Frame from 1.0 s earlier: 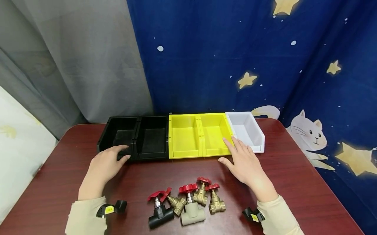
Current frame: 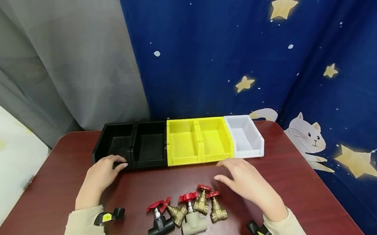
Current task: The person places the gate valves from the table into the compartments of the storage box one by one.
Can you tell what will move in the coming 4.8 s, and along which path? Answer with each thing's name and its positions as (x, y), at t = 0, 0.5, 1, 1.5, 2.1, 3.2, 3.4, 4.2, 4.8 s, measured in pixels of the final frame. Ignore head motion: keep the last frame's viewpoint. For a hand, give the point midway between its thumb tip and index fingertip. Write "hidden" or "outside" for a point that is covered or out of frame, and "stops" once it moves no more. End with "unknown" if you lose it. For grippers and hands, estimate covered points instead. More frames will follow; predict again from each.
brass gate valve with red handwheel: (216, 208) (216, 208) (216, 208) (217, 209) (218, 212) (244, 176) (245, 165) (247, 140) (243, 134)
right hand: (214, 174) (208, 196) (208, 209) (208, 211) (210, 213) (236, 177) (238, 167) (242, 141) (238, 136)

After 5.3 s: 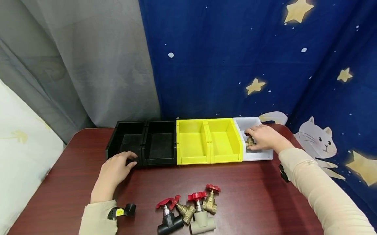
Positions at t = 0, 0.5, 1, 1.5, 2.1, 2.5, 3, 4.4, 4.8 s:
right hand: (244, 141) (239, 143) (239, 141) (245, 137) (247, 140) (239, 148) (226, 164) (206, 192) (203, 197)

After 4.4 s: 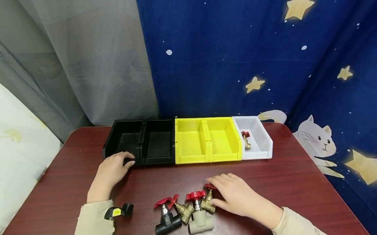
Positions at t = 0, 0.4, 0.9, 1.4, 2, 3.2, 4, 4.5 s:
brass gate valve with red handwheel: (209, 198) (209, 198) (208, 198) (209, 199) (209, 198) (227, 172) (232, 151) (226, 143)
right hand: (205, 191) (201, 196) (202, 198) (202, 198) (202, 198) (220, 171) (225, 150) (219, 142)

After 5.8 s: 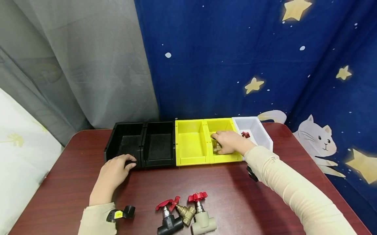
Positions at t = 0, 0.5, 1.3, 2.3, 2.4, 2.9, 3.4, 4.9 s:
right hand: (212, 145) (211, 145) (214, 144) (211, 170) (210, 173) (201, 191) (194, 205) (187, 218)

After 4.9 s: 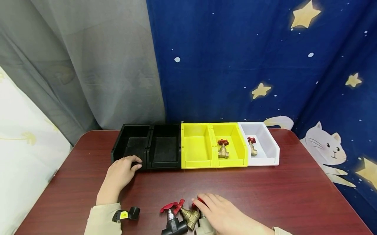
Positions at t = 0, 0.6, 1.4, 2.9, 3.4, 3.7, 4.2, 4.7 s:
beige plastic valve with red handwheel: (203, 221) (203, 218) (204, 202) (199, 152) (197, 146) (195, 144) (193, 146) (191, 148)
right hand: (192, 221) (193, 221) (195, 202) (191, 152) (189, 144) (188, 143) (187, 144) (185, 147)

